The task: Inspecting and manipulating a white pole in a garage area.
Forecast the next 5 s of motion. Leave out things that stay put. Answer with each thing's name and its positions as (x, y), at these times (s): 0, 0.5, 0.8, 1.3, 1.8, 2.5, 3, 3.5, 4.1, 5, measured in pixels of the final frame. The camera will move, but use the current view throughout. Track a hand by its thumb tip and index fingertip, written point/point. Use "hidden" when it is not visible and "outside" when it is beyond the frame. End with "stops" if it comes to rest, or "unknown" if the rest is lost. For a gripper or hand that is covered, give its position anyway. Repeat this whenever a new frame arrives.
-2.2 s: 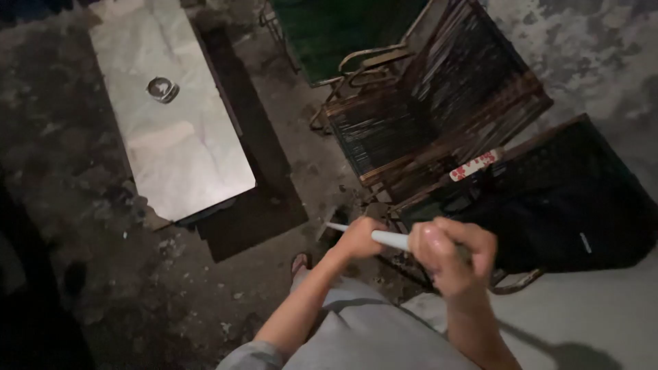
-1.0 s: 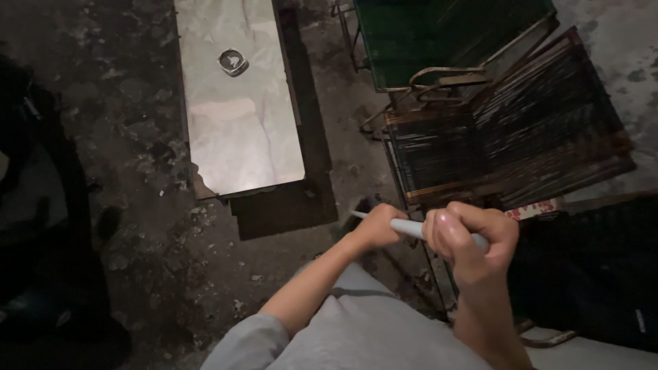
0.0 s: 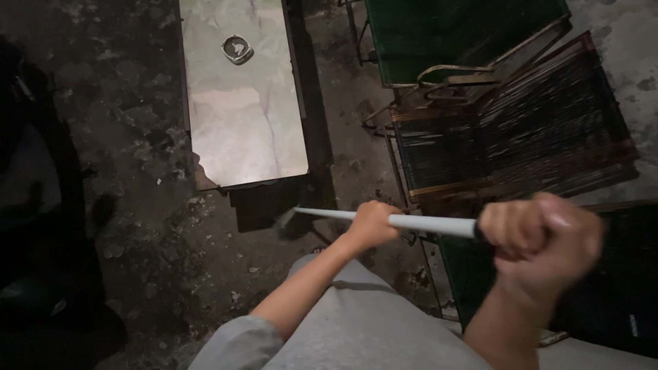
broom with white handle: (399, 221) (387, 213) (409, 222) (435, 229) (427, 223) (466, 242) (438, 229) (378, 223) (317, 242) (289, 261)
left hand: (398, 226)/(403, 219) (384, 218)/(387, 213) (404, 228)/(409, 224) (436, 238)/(440, 232) (419, 225)/(419, 223) (455, 245)/(453, 236) (422, 225)/(422, 220) (377, 218)/(376, 216) (336, 231)/(333, 234) (310, 241)/(312, 238)
right hand: (559, 205)/(536, 247) (494, 199)/(488, 237) (555, 209)/(542, 254) (601, 226)/(585, 281) (516, 213)/(519, 252) (569, 233)/(578, 274) (563, 206)/(566, 248) (426, 198)/(440, 231) (308, 238)/(326, 266) (265, 263)/(288, 285)

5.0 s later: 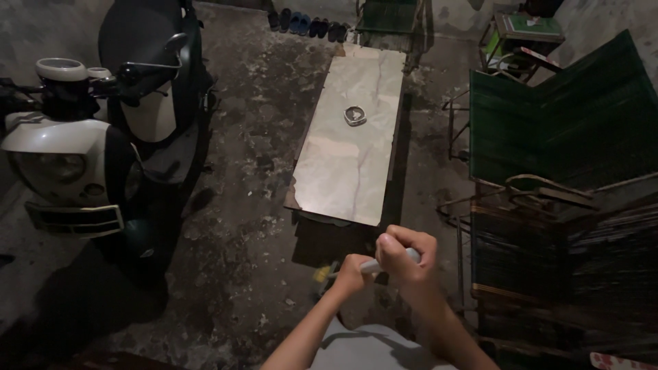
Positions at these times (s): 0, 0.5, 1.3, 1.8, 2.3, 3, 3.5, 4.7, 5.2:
broom with white handle: (368, 267) (355, 264) (360, 271) (420, 284) (420, 271) (363, 260) (355, 273) (299, 251) (300, 257)
left hand: (374, 270)/(376, 268) (366, 265)/(364, 267) (370, 271)/(368, 271) (422, 291)/(418, 291) (411, 273)/(409, 272) (361, 257)/(357, 256) (361, 263)/(355, 273) (312, 240)/(307, 249) (314, 258)/(313, 257)
right hand: (386, 237)/(392, 263) (367, 227)/(372, 254) (373, 240)/(377, 265) (466, 252)/(471, 282) (483, 240)/(489, 268) (418, 243)/(423, 268) (386, 234)/(397, 261) (331, 232)/(334, 257) (312, 242)/(322, 264)

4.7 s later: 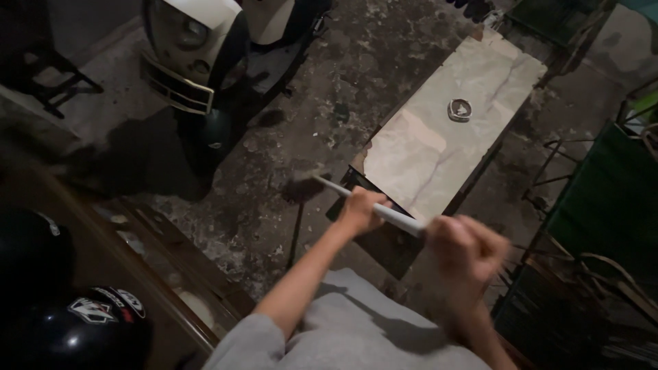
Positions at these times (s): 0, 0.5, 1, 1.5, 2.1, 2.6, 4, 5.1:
broom with white handle: (382, 211) (376, 216) (390, 240) (360, 210) (360, 230) (344, 232) (375, 246) (357, 228)
left hand: (388, 203)/(378, 208) (377, 219)/(377, 217) (398, 238)/(388, 240) (364, 200)/(353, 205) (366, 224)/(358, 227) (355, 221)/(350, 219) (368, 219)/(362, 219) (358, 218)/(350, 221)
right hand: (456, 223)/(442, 248) (421, 218)/(418, 245) (463, 222)/(462, 259) (399, 220)/(393, 239) (402, 208)/(397, 231) (363, 210)/(364, 234) (410, 246)/(427, 269) (399, 212)/(402, 241)

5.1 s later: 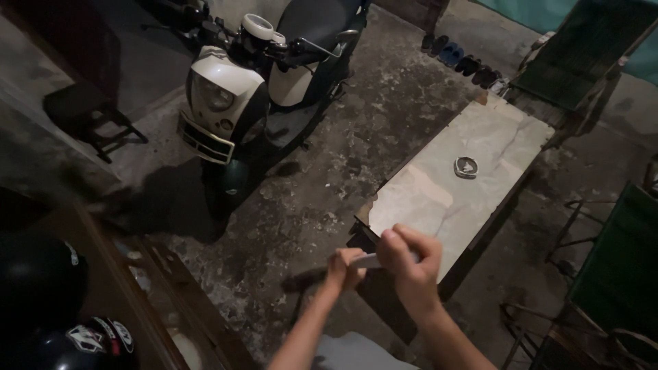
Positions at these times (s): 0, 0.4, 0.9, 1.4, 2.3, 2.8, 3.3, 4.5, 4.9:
broom with white handle: (360, 261) (360, 266) (305, 256) (273, 266) (282, 229) (271, 230) (277, 234) (289, 233) (284, 224)
left hand: (364, 260)/(358, 262) (371, 257)/(361, 264) (319, 249)/(313, 252) (299, 252)/(293, 260) (297, 227)/(295, 229) (285, 233)/(284, 242) (304, 225)/(300, 224) (300, 236)/(299, 240) (298, 220)/(297, 227)
right hand: (387, 233)/(390, 260) (397, 260)/(395, 285) (307, 251)/(317, 272) (271, 238)/(283, 263) (277, 191)/(295, 213) (266, 186)/(285, 205) (256, 209)/(273, 227) (283, 188)/(304, 209) (279, 196)/(302, 211)

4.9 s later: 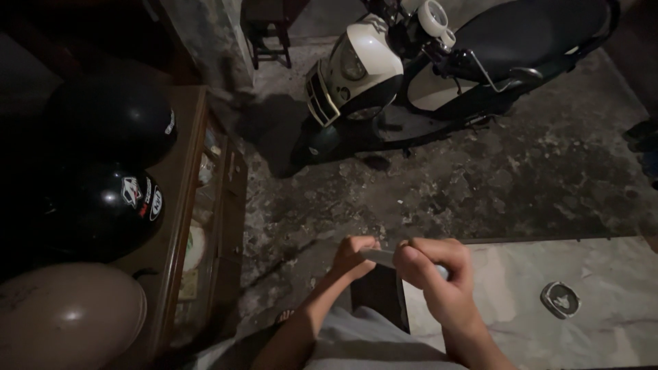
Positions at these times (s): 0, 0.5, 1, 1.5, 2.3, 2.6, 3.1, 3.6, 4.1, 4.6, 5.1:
broom with white handle: (374, 256) (381, 248) (360, 241) (379, 233) (374, 239) (356, 238) (385, 230) (382, 236) (403, 242) (415, 237) (425, 238)
left hand: (378, 247)/(373, 252) (389, 240)/(382, 246) (366, 240)/(359, 244) (395, 236)/(388, 240) (386, 244)/(376, 249) (369, 242)/(360, 251) (401, 233)/(391, 236) (398, 242)/(387, 246) (413, 248)/(399, 251) (419, 244)/(411, 246) (424, 249)/(425, 251)
right hand: (409, 250)/(424, 278) (411, 237)/(416, 265) (408, 224)/(416, 257) (408, 225)/(416, 256) (432, 215)/(431, 251) (423, 215)/(415, 239) (405, 223)/(420, 254) (463, 214)/(463, 247) (440, 242)/(459, 270) (471, 212)/(477, 247) (516, 216)/(521, 256)

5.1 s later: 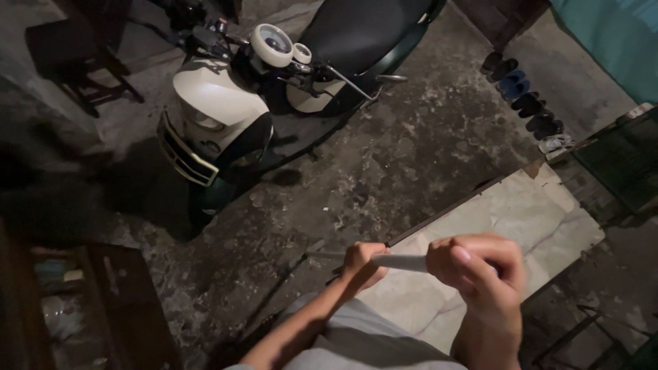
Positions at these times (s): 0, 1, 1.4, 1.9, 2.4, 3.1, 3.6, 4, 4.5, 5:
broom with white handle: (383, 260) (379, 235) (352, 227) (335, 217) (368, 247) (365, 231) (348, 243) (336, 268) (291, 331) (269, 352)
left hand: (386, 256)/(387, 257) (382, 236)/(384, 237) (361, 230)/(362, 228) (356, 220)/(351, 220) (377, 252)/(377, 252) (376, 235)/(371, 236) (361, 239)/(354, 241) (353, 247)/(340, 256) (317, 305)/(297, 316) (291, 324)/(276, 336)
right hand: (461, 251)/(476, 283) (425, 223)/(441, 256) (439, 210)/(450, 246) (334, 217)/(356, 240) (430, 238)/(432, 276) (394, 213)/(396, 243) (356, 243)/(369, 265) (377, 341)/(400, 352) outside/(377, 369) outside

